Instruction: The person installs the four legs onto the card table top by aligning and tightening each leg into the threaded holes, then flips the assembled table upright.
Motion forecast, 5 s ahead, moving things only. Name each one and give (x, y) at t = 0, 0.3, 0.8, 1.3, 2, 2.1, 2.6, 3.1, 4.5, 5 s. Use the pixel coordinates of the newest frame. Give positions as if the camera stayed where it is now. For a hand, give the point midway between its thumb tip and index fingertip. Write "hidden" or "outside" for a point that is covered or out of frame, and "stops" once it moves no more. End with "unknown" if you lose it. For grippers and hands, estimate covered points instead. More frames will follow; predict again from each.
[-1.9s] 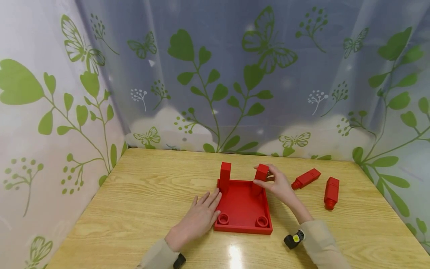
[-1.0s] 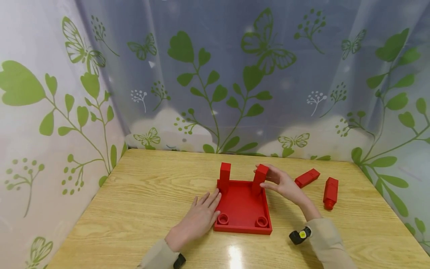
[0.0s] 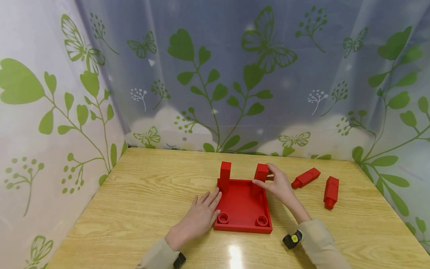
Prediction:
red table leg: (306, 177) (306, 177) (306, 177) (306, 177) (305, 179) (305, 179) (303, 179) (302, 182) (297, 180) (285, 182)
right hand: (254, 174) (254, 174) (255, 172) (286, 159) (308, 166) (309, 167) (302, 168) (294, 172) (294, 170) (282, 173)

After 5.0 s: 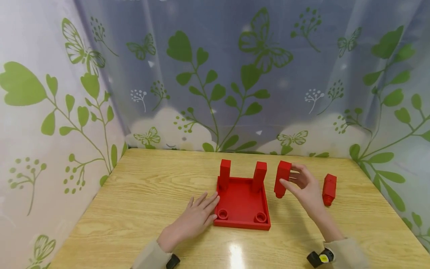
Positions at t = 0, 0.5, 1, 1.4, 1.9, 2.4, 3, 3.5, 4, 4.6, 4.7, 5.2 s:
red table leg: (282, 179) (251, 184) (227, 193) (223, 201) stops
right hand: (281, 171) (251, 178) (230, 185) (224, 193) (222, 197) (221, 198) (215, 199) (220, 196) (223, 195) (217, 197) (218, 197) (224, 197)

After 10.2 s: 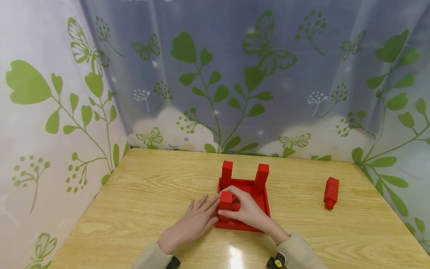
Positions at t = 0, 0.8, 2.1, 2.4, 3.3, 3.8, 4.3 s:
right hand: (218, 200) (223, 198) (261, 193) (279, 185) (323, 174) (326, 179) (322, 182)

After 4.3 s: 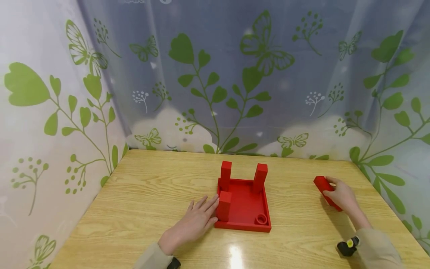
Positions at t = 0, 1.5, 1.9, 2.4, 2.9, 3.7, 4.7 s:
red table leg: (327, 193) (312, 185) (304, 183) (287, 186) (272, 195) (265, 204) (265, 207)
right hand: (320, 181) (307, 175) (300, 176) (285, 179) (272, 187) (265, 195) (263, 199)

